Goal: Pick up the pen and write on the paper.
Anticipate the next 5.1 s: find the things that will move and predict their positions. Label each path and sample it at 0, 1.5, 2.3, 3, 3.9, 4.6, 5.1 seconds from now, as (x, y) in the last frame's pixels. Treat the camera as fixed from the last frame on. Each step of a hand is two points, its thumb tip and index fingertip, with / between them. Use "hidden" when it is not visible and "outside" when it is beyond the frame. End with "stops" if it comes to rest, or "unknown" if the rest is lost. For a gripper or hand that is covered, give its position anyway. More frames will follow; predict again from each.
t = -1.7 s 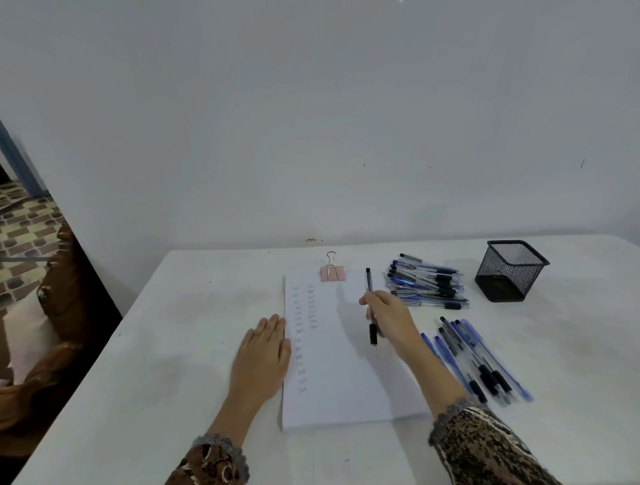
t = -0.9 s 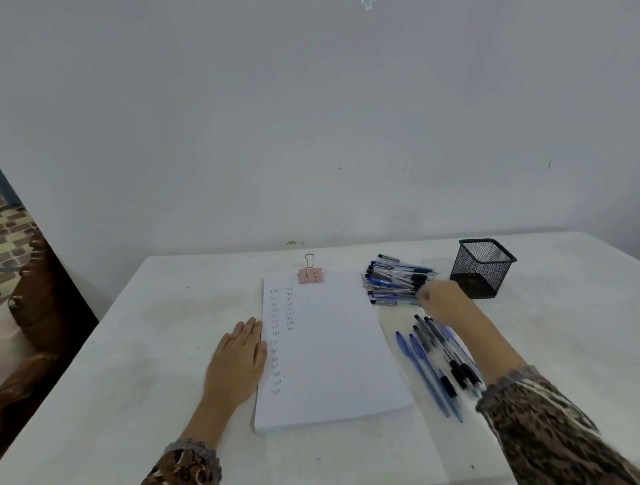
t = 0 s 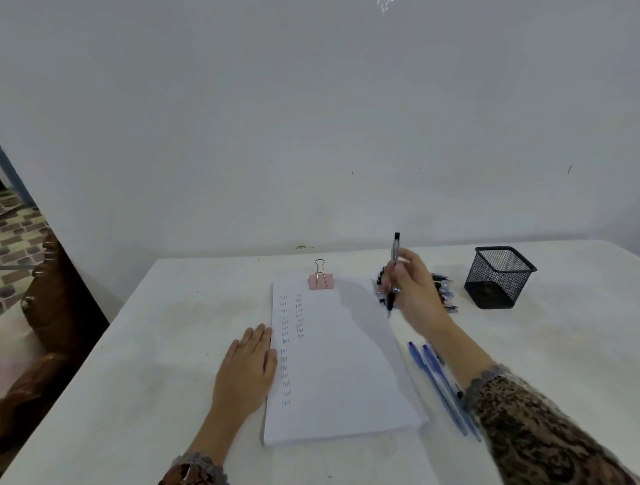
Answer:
clear pen with black grip: (393, 274) (330, 313) (323, 316) (326, 314) (344, 311) (352, 312) (430, 344)
right hand: (396, 265)/(389, 257) (309, 326)/(326, 323) (305, 329)/(321, 328) (307, 326)/(323, 327) (356, 286)/(338, 301) (353, 296)/(342, 309) (436, 344)/(439, 343)

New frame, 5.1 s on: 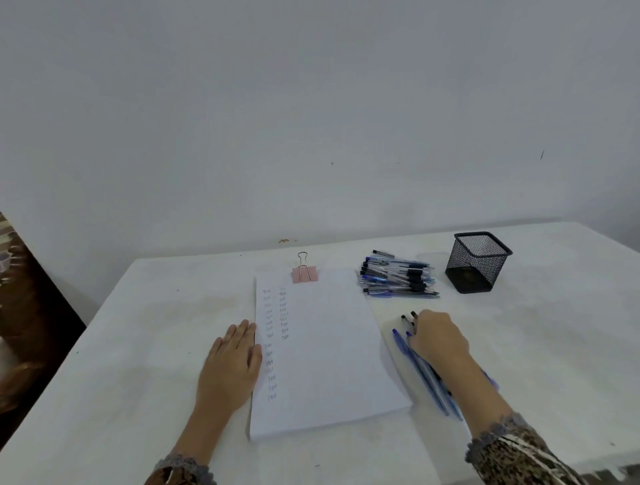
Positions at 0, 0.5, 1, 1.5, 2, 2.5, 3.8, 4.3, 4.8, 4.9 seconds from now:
clear pen with black grip: (412, 330) (430, 357) stops
clear pen with black grip: hidden hidden (400, 256) (356, 308) (347, 310) (315, 305) (311, 315) (313, 313) stops
right hand: (418, 330)/(421, 329) (405, 283)/(402, 274) (419, 264)/(408, 250) (398, 289)/(359, 312) (379, 287)/(355, 313) (289, 313)/(295, 309) (290, 328)/(306, 325) (291, 327)/(309, 325) (297, 323)/(312, 323) (297, 325)/(312, 323)

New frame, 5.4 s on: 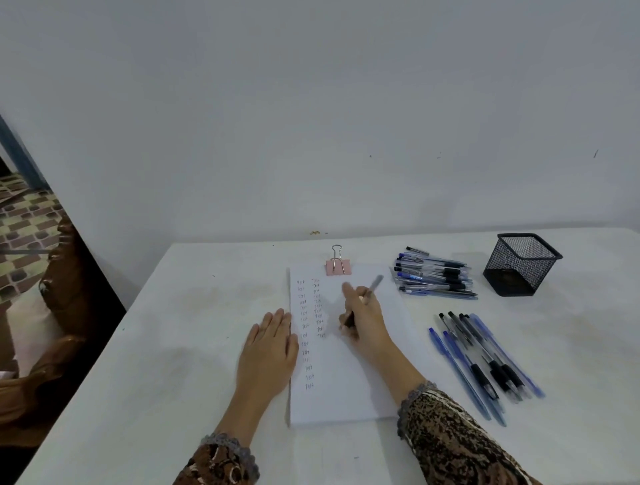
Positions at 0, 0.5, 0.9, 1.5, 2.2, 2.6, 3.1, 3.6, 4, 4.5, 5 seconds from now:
clear pen with black grip: (363, 301) (368, 306) (374, 307) (484, 348) hidden hidden hidden hidden hidden hidden hidden
clear pen with black grip: hidden hidden hidden hidden (430, 289) (423, 260) (389, 318) (371, 303) (360, 300) (349, 311) (350, 311)
right hand: (346, 286)/(357, 302) (370, 284)/(356, 289) (381, 286)/(365, 293) (464, 325)/(476, 321) (427, 285)/(419, 274) (418, 258)/(408, 249) (422, 299)/(404, 321) (384, 279)/(360, 278) (334, 304)/(347, 297) (325, 326)/(344, 325) (326, 327)/(346, 328)

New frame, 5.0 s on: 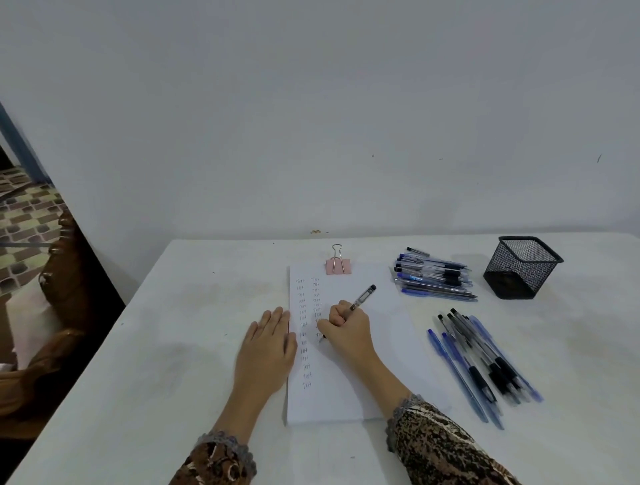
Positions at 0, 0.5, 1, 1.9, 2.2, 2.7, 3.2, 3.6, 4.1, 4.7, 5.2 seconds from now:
clear pen with black grip: (349, 311) (350, 310) (351, 312) (385, 305) (430, 303) (470, 348) hidden hidden hidden hidden hidden
blue ballpoint pen: (435, 295) (435, 295) (435, 295) (435, 295) (435, 295) (435, 295) (427, 298) (420, 257) (382, 315) (352, 309) (350, 319)
right hand: (325, 326)/(344, 327) (326, 323)/(346, 325) (328, 323)/(347, 325) (390, 297)/(376, 303) (425, 290)/(422, 303) (453, 314)/(459, 309) (426, 296)/(422, 293) (413, 244)/(408, 242) (419, 301)/(401, 320) (330, 307)/(336, 308) (327, 333)/(343, 332)

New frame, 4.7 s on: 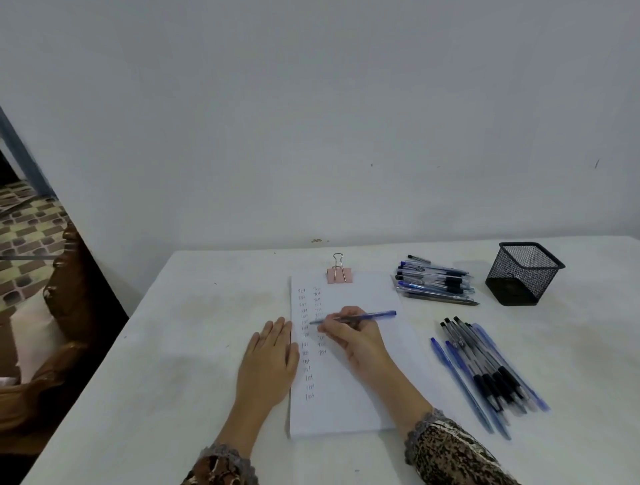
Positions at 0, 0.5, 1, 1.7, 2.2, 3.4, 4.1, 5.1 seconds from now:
blue ballpoint pen: (354, 318) (352, 329) (352, 329) (355, 328) (363, 325) (507, 362) stops
dark gray retractable pen: (442, 299) (442, 299) (442, 299) (442, 299) (442, 299) (442, 299) (437, 298) (432, 267)
right hand: (332, 316)/(338, 317) (329, 343)/(345, 342) (329, 344)/(346, 343) (333, 340)/(348, 342) (334, 328)/(353, 333) (498, 333)/(507, 339) (443, 299)/(437, 295) (428, 269)/(419, 272)

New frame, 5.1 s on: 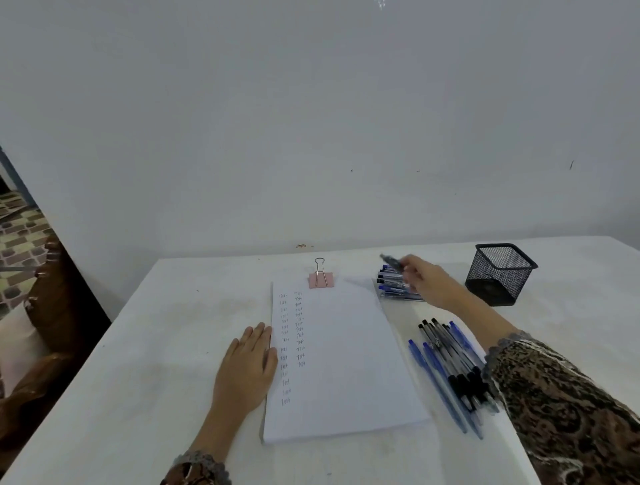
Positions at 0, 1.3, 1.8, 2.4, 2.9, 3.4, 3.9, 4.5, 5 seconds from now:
dark gray retractable pen: (407, 270) (344, 328) (342, 340) (332, 341) (333, 339) (335, 339) (337, 341) (351, 331) (353, 342)
right hand: (405, 271)/(397, 275) (321, 325)/(326, 326) (314, 351)/(333, 346) (310, 355)/(326, 355) (311, 354)/(328, 354) (313, 353)/(330, 352) (317, 353)/(332, 354) (355, 310)/(345, 312) (348, 312)/(348, 317)

